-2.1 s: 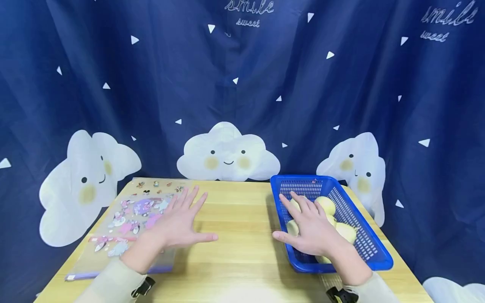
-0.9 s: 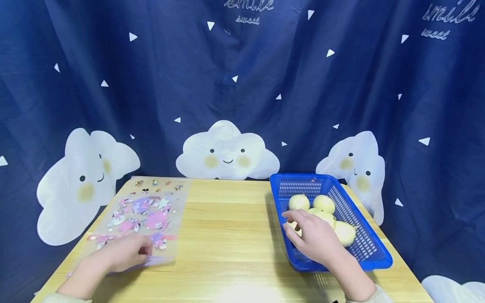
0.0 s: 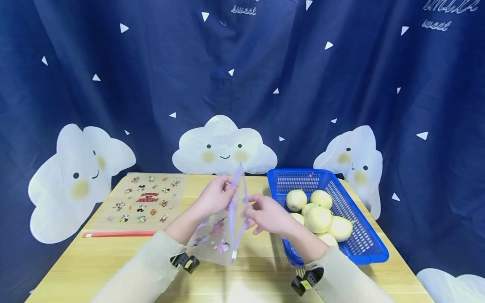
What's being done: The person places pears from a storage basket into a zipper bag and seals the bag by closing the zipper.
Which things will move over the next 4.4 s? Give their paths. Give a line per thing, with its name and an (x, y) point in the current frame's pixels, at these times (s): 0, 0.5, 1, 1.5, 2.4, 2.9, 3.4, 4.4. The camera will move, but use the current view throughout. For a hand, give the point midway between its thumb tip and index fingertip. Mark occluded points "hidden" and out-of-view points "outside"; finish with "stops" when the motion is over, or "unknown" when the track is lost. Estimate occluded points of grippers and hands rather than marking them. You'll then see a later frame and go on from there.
clear cartoon bag with purple zipper: (220, 226) (230, 219) (230, 213) stops
pale yellow pear: (318, 220) (318, 220) (318, 220) (318, 220) (318, 220) (318, 220) (317, 223) (267, 172)
right hand: (242, 206) (248, 191) (262, 192) (259, 186) (276, 176) (308, 203) (311, 220) (265, 166)

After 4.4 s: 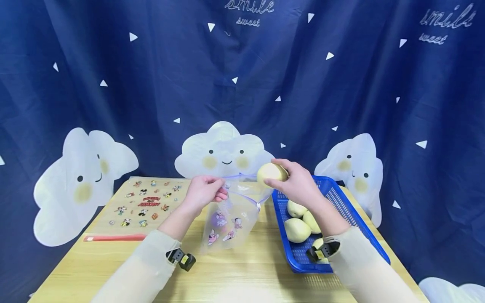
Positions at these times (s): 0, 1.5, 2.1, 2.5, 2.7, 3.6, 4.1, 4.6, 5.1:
pale yellow pear: (271, 176) (235, 220) stops
pale yellow pear: (312, 221) (312, 221) (312, 221) (313, 222) (313, 222) (313, 222) (317, 205) (306, 187) (280, 180)
right hand: (268, 171) (288, 194) (310, 210) (313, 219) (312, 222) (312, 219) (316, 201) (307, 183) (281, 176)

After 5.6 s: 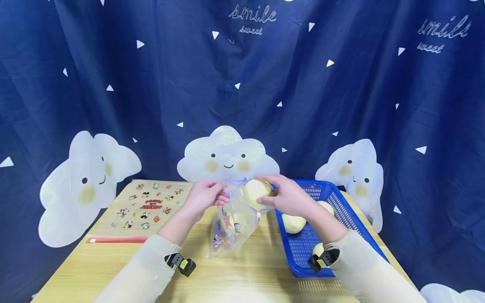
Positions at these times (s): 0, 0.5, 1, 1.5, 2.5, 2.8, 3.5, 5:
pale yellow pear: (257, 194) (250, 223) (252, 225) (252, 225) (251, 228) (252, 228) (251, 229) (246, 235)
pale yellow pear: (320, 252) (320, 252) (320, 252) (320, 252) (324, 255) (324, 255) (321, 240) (271, 196)
right hand: (255, 189) (267, 188) (302, 203) (314, 234) (318, 254) (318, 254) (316, 236) (271, 193)

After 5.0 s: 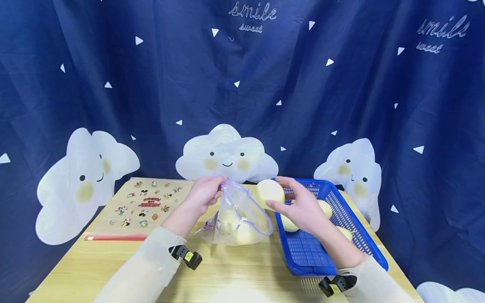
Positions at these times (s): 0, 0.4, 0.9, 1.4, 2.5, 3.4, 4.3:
clear cartoon bag with purple zipper: (236, 215) (233, 211) (230, 205) (228, 205) stops
pale yellow pear: (245, 233) (239, 227) (235, 222) (232, 222) stops
pale yellow pear: (270, 194) (249, 197) (229, 201) (220, 203) stops
pale yellow pear: (343, 236) (343, 236) (343, 236) (343, 236) (336, 240) (324, 220) (248, 186)
left hand: (225, 182) (230, 176) (222, 168) (216, 170) (218, 174) stops
right hand: (270, 191) (249, 193) (263, 180) (303, 194) (335, 235) (321, 217) (248, 186)

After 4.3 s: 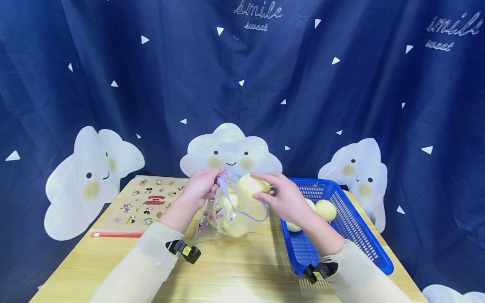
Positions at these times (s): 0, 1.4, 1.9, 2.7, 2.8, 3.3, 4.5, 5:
clear cartoon bag with purple zipper: (230, 208) (226, 210) (234, 210) (243, 228) (245, 228) (245, 212) (244, 212) (241, 215)
left hand: (223, 174) (220, 178) (211, 176) (204, 198) (206, 205) (201, 185) (205, 183) (198, 188)
right hand: (252, 186) (238, 218) (261, 183) (272, 202) (273, 203) (287, 191) (286, 189) (285, 193)

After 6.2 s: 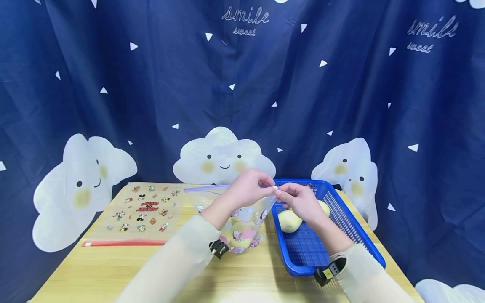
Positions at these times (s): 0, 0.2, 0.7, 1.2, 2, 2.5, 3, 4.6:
clear cartoon bag with purple zipper: (239, 220) (239, 220) (237, 219) (235, 218) (233, 215) (236, 214) (236, 191) (237, 184)
left hand: (273, 189) (275, 191) (258, 193) (210, 192) (192, 190) (197, 195) (198, 167) (199, 165)
right hand: (274, 193) (274, 193) (274, 193) (276, 193) (269, 195) (271, 195) (269, 176) (273, 177)

